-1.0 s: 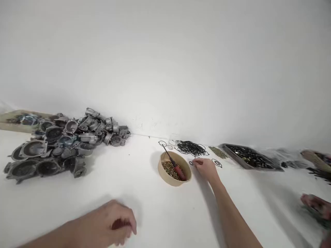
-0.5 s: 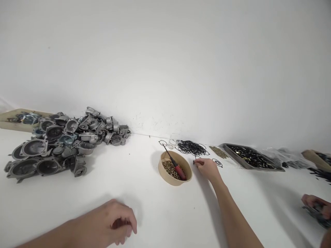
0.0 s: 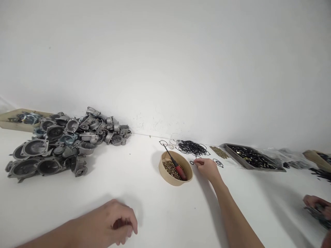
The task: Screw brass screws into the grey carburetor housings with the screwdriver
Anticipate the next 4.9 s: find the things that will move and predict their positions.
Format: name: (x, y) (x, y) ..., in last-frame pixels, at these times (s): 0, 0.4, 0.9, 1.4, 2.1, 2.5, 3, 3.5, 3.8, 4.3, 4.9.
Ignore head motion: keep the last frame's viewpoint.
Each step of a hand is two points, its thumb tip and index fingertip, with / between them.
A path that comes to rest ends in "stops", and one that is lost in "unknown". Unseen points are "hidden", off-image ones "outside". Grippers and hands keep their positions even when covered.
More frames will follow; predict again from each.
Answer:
grey carburetor body with white float: hidden hidden hidden hidden outside outside (69, 203) (130, 178) (127, 180) (123, 179) (123, 179)
left hand: (130, 233)/(133, 237) (129, 235)/(132, 239) (130, 235)/(132, 239) (129, 235)/(133, 238) (127, 202)/(133, 202) outside (74, 204)/(75, 185) (128, 187)/(129, 167) (126, 191)/(128, 171) (125, 192)/(131, 169) (125, 190)/(131, 166)

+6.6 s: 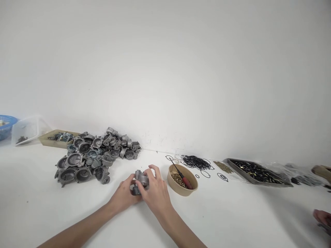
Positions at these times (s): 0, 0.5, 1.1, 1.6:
red-handled screwdriver: (184, 178) (179, 170) (187, 166) (194, 168)
grey carburetor bowl cover: (142, 179) (144, 184) (144, 188) hidden
left hand: (143, 197)/(142, 180) (145, 200)/(139, 172) (147, 200)/(140, 179) unknown
right hand: (141, 180)/(143, 176) (175, 168)/(181, 177) (189, 165)/(189, 165) (199, 164)/(198, 165)

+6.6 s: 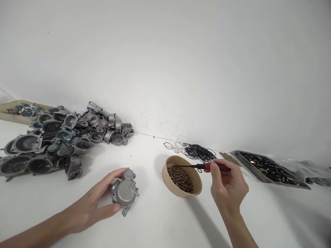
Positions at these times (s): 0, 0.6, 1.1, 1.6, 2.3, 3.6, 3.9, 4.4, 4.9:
red-handled screwdriver: (204, 166) (197, 165) (209, 165) (198, 178) (173, 191) (171, 191) (166, 194) (184, 178) (156, 174)
small brass screw: hidden hidden (175, 165) (148, 185) (127, 210) (126, 211) (123, 213) (129, 206) (133, 201)
left hand: (121, 201)/(126, 170) (123, 213)/(125, 169) (124, 224)/(124, 168) (125, 218)/(122, 171) (125, 217)/(123, 172) (126, 217)/(124, 172) (125, 218)/(122, 170) (118, 200)/(129, 167) (120, 199)/(132, 183)
right hand: (212, 162)/(212, 159) (202, 159)/(202, 158) (218, 162)/(219, 159) (213, 175)/(212, 171) (188, 185)/(185, 182) (185, 184)/(182, 181) (179, 187)/(176, 184) (198, 165)/(206, 150) (157, 168)/(157, 153)

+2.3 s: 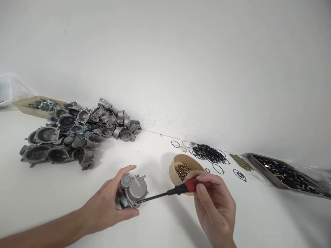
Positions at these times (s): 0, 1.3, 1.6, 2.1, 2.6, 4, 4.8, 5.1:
red-handled screwdriver: (184, 188) (181, 189) (177, 190) (197, 175) (171, 168) (162, 171) (158, 176) (159, 175)
small brass screw: (138, 203) (136, 203) (134, 205) (139, 199) (143, 195) (144, 205) stops
left hand: (134, 210)/(132, 167) (136, 210)/(133, 168) (135, 211)/(131, 165) (128, 193)/(138, 163) (130, 193)/(141, 178) (125, 215)/(136, 169) (128, 212)/(138, 168) (129, 211)/(143, 177)
right hand: (199, 183)/(196, 180) (196, 183)/(193, 180) (191, 184)/(187, 182) (213, 162)/(222, 148) (171, 163)/(173, 147) (162, 163)/(161, 150) (165, 173)/(149, 153) (162, 178)/(150, 152)

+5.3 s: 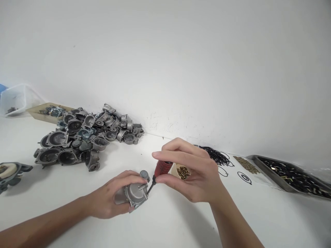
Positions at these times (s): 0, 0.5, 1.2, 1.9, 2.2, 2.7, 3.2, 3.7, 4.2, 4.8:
red-handled screwdriver: (159, 173) (159, 173) (159, 172) (158, 172) (158, 172) (158, 172) (167, 163) (151, 177) (146, 170) (142, 182)
left hand: (133, 208)/(146, 183) (133, 206)/(146, 183) (134, 206)/(147, 184) (134, 207)/(147, 184) (134, 207)/(147, 184) (133, 205)/(147, 184) (133, 214)/(138, 163) (137, 212)/(141, 171) (137, 211)/(142, 174) (136, 207)/(142, 170)
right hand: (158, 176)/(153, 158) (160, 174)/(151, 156) (160, 173)/(153, 159) (164, 171)/(151, 157) (157, 174)/(151, 161) (161, 173)/(151, 158) (173, 160)/(174, 142) (153, 180)/(146, 159) (145, 172)/(140, 148) (140, 186)/(130, 168)

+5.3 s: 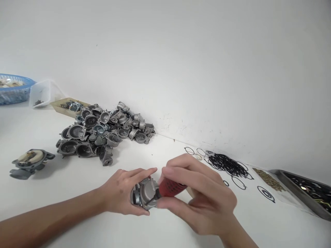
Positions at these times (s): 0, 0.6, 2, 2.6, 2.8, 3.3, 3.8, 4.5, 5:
red-handled screwdriver: (168, 188) (172, 193) (164, 186) (170, 194) (171, 194) (166, 190) (169, 200) (164, 184) (163, 176)
left hand: (151, 213)/(156, 169) (150, 216)/(156, 177) (150, 211)/(156, 180) (152, 216)/(155, 180) (152, 215)/(155, 176) (150, 213)/(155, 176) (152, 212)/(154, 177) (149, 209)/(152, 175) (148, 207)/(152, 171)
right hand: (160, 197)/(163, 172) (167, 201)/(166, 178) (154, 194)/(155, 170) (169, 202)/(164, 184) (159, 214)/(163, 186) (158, 204)/(157, 181) (165, 208)/(158, 193) (164, 194)/(164, 166) (157, 184)/(167, 158)

